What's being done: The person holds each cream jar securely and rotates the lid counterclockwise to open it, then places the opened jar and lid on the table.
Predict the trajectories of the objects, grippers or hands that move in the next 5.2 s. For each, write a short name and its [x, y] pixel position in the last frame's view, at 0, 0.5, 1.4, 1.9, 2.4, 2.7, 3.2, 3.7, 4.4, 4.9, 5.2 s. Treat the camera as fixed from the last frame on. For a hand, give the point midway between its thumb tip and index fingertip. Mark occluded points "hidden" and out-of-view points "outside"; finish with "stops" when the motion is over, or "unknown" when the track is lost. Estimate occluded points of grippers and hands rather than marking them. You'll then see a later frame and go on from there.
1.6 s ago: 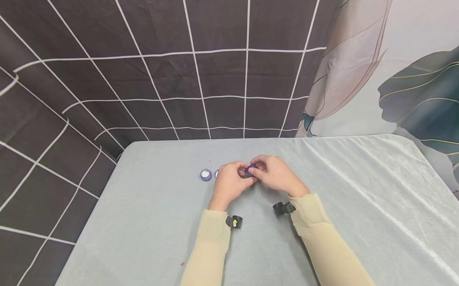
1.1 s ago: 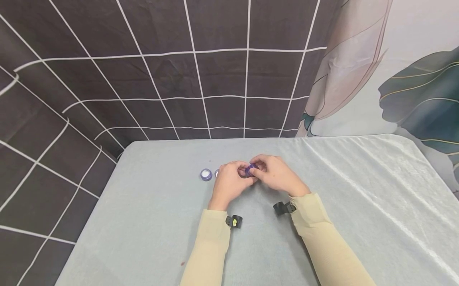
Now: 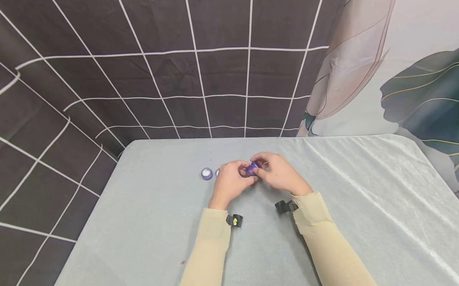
round purple jar lid: [255, 166] [256, 163] [261, 160] [263, 160] [265, 163] [265, 164] [264, 167] [263, 171] [261, 172] stops
right hand: [256, 167] [257, 164] [261, 160] [262, 162] [264, 164] [265, 165] [264, 168] [264, 170] [263, 173] stops

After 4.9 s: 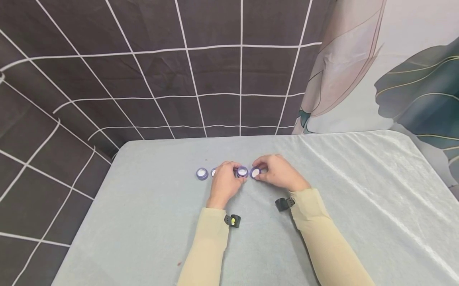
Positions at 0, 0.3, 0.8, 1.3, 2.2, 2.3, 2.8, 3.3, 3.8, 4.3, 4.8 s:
right hand: [258, 173] [258, 174] [257, 173] [257, 172] [258, 164] [258, 162] [264, 158] [270, 158] [277, 157] [281, 159] [282, 161]

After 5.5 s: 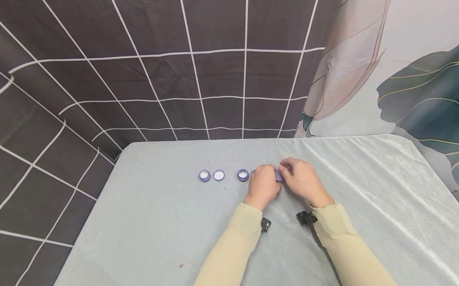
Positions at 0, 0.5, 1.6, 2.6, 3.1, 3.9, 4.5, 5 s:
small purple cream jar: [278, 178] [276, 176] [271, 173] stops
left hand: [281, 179] [282, 176] [278, 170] stops

